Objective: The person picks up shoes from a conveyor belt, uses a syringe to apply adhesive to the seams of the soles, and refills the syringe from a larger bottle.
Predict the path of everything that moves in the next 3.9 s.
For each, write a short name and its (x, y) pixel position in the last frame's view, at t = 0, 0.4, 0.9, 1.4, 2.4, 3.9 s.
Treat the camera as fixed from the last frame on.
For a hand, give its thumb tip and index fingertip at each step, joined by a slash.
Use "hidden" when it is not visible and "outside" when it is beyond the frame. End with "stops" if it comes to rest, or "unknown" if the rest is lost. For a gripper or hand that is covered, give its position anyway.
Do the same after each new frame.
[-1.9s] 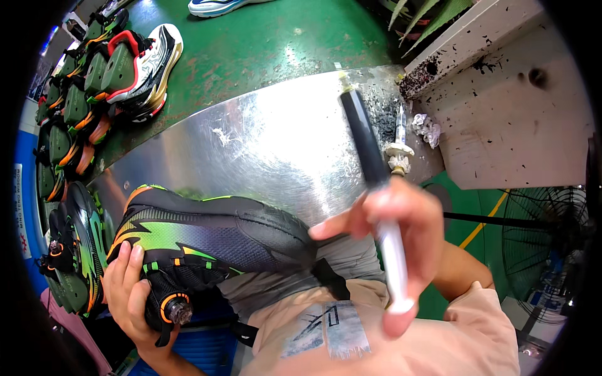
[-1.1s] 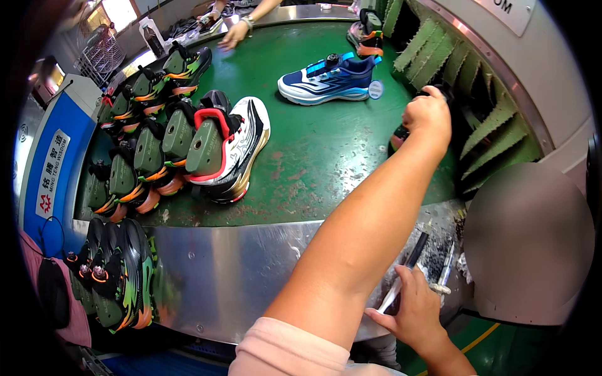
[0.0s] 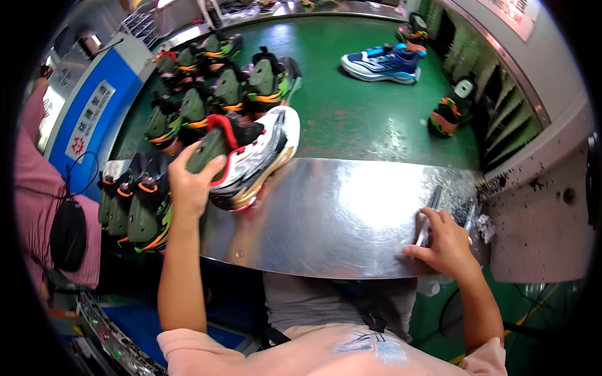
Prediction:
white, black and gold sneaker with red collar: (249, 158) (292, 195) (283, 205) (280, 258) (291, 253) (276, 266)
clear syringe with taped grip: (472, 224) (472, 224) (472, 236) (482, 215) (229, 200) (364, 276)
left hand: (224, 157)/(216, 141) (225, 209)/(212, 179) (255, 231)/(269, 211) (280, 307)/(280, 306) (280, 312)/(274, 304) (269, 314)/(266, 320)
right hand: (411, 251)/(429, 213) (458, 263)/(479, 220) (468, 255)/(472, 227) (516, 228)/(481, 210) (183, 144)/(226, 199) (449, 251)/(355, 269)

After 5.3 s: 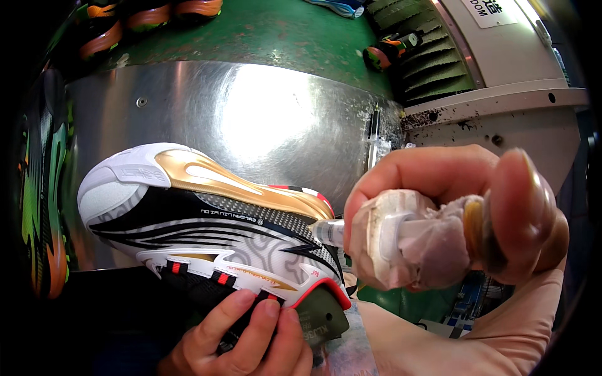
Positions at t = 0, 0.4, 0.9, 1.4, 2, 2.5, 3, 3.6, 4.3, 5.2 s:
white, black and gold sneaker with red collar: (216, 235) (218, 234) (257, 191) (282, 196) (287, 201) (215, 258) (222, 250) (242, 190) (293, 76) (368, 36)
clear syringe with taped grip: (386, 237) (408, 233) (393, 192) (399, 191) (374, 165) (331, 173) (431, 239) (402, 184) (436, 148) (422, 146)
black, green and orange sneaker: (198, 8) (198, 8) (198, 8) (198, 8) (198, 8) (198, 8) (198, 8) (198, 8) (198, 8) (219, 8)
left hand: (285, 332)/(293, 336) (288, 318)/(287, 326) (279, 225)/(314, 145) (320, 153)/(287, 104) (355, 236)/(376, 195) (213, 349)/(223, 357) (240, 347)/(209, 349) (231, 234)/(236, 86) (321, 37)/outside outside
right hand: (556, 97)/(361, 197) (518, 203)/(382, 230) (449, 188)/(361, 202) (447, 199)/(367, 197) (403, 150)/(376, 152) (424, 34)/(286, 187) (527, 221)/(414, 233) (444, 176)/(379, 185) (467, 172)/(420, 147) (431, 148)/(420, 136)

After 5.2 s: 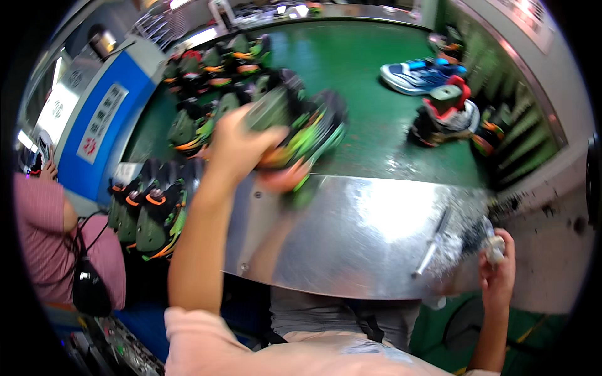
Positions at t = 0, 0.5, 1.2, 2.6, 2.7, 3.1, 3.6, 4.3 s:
clear syringe with taped grip: (492, 244) (488, 247) (455, 254) (330, 303) (347, 313) (344, 318) (288, 307) (266, 307)
black, green and orange sneaker: (296, 132) (259, 223) (273, 288) (273, 295) (272, 297) (276, 300) (276, 295) (269, 283)
left hand: (280, 132)/(275, 119) (219, 261)/(207, 208) (281, 330)/(287, 327) (280, 347)/(282, 342) (274, 344)/(280, 343) (275, 347)/(281, 346) (275, 347)/(285, 343) (272, 342)/(282, 334)
right hand: (499, 248)/(496, 231) (486, 259)/(482, 242) (511, 268)/(456, 252) (401, 309)/(333, 301) (436, 316)/(348, 311) (390, 321)/(361, 312) (261, 273)/(330, 299) (223, 293)/(307, 318)

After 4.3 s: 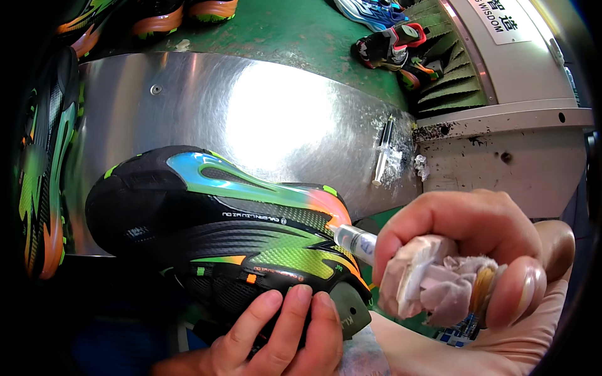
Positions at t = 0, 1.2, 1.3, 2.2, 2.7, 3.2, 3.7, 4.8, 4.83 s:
syringe with black adhesive: (383, 150) (383, 150) (383, 150) (383, 150) (383, 150) (383, 150) (402, 177) (381, 160) (377, 157)
clear syringe with taped grip: (400, 268) (416, 217) (417, 210) (435, 193) (423, 169) stops
black, green and orange sneaker: (230, 235) (295, 220) (316, 210) (349, 184) (296, 166) (269, 210) (263, 205) (253, 247) (251, 246)
left hand: (323, 332)/(323, 310) (331, 302)/(323, 282) (333, 273)/(324, 242) (354, 140)/(323, 89) (244, 204)/(277, 48) (200, 255)/(206, 168) (218, 264)/(198, 161) (298, 320)/(310, 300) (298, 319)/(309, 298)
right hand: (529, 252)/(393, 257) (475, 210)/(389, 231) (466, 207)/(385, 222) (458, 215)/(392, 204) (404, 206)/(423, 167) (374, 198)/(394, 139) (378, 223)/(397, 178) (535, 91)/(395, 143) (531, 87)/(391, 141)

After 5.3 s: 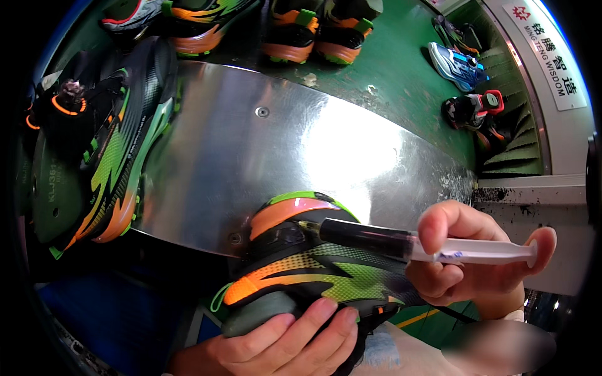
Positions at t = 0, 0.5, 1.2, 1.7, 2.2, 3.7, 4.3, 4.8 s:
syringe with black adhesive: (416, 246) (466, 295) (480, 281) (470, 257) (484, 249) (480, 241) (480, 229) (468, 234)
black, green and orange sneaker: (310, 268) (322, 275) (351, 255) (335, 235) (381, 242) (436, 60) (437, 82) (437, 82)
black, green and orange sneaker: (108, 150) (108, 150) (108, 150) (108, 150) (108, 150) (108, 150) (191, 162) (334, 262)
left hand: (328, 339)/(346, 324) (299, 348)/(303, 334) (350, 315)/(344, 267) (328, 277)/(328, 175) (399, 282)/(410, 246) (457, 74)/(443, 60) (162, 189)/(128, 105) (330, 333)/(328, 327)
right hand: (570, 214)/(426, 244) (560, 287)/(471, 296) (537, 285)/(481, 284) (505, 272)/(461, 260) (508, 270)/(461, 257) (495, 263)/(477, 235) (498, 250)/(471, 216) (481, 256)/(466, 223)

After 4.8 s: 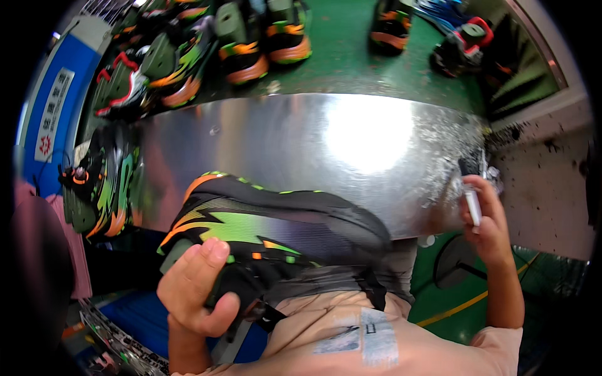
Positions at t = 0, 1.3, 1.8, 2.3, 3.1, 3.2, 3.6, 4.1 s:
syringe with black adhesive: (469, 193) (225, 222) (364, 297) (447, 274) (440, 216) (439, 212) (408, 249) (379, 282)
black, green and orange sneaker: (273, 235) (238, 243) (264, 250) (270, 230) (312, 198) (319, 194) (345, 202) (336, 216)
left hand: (235, 289)/(227, 281) (231, 304)/(231, 303) (229, 303)/(227, 302) (230, 288)/(215, 266) (266, 247)/(249, 170) (281, 250)/(256, 178) (329, 246)/(303, 212) (325, 239)/(287, 205)
right hand: (484, 221)/(470, 178) (57, 128)/(205, 211) unknown

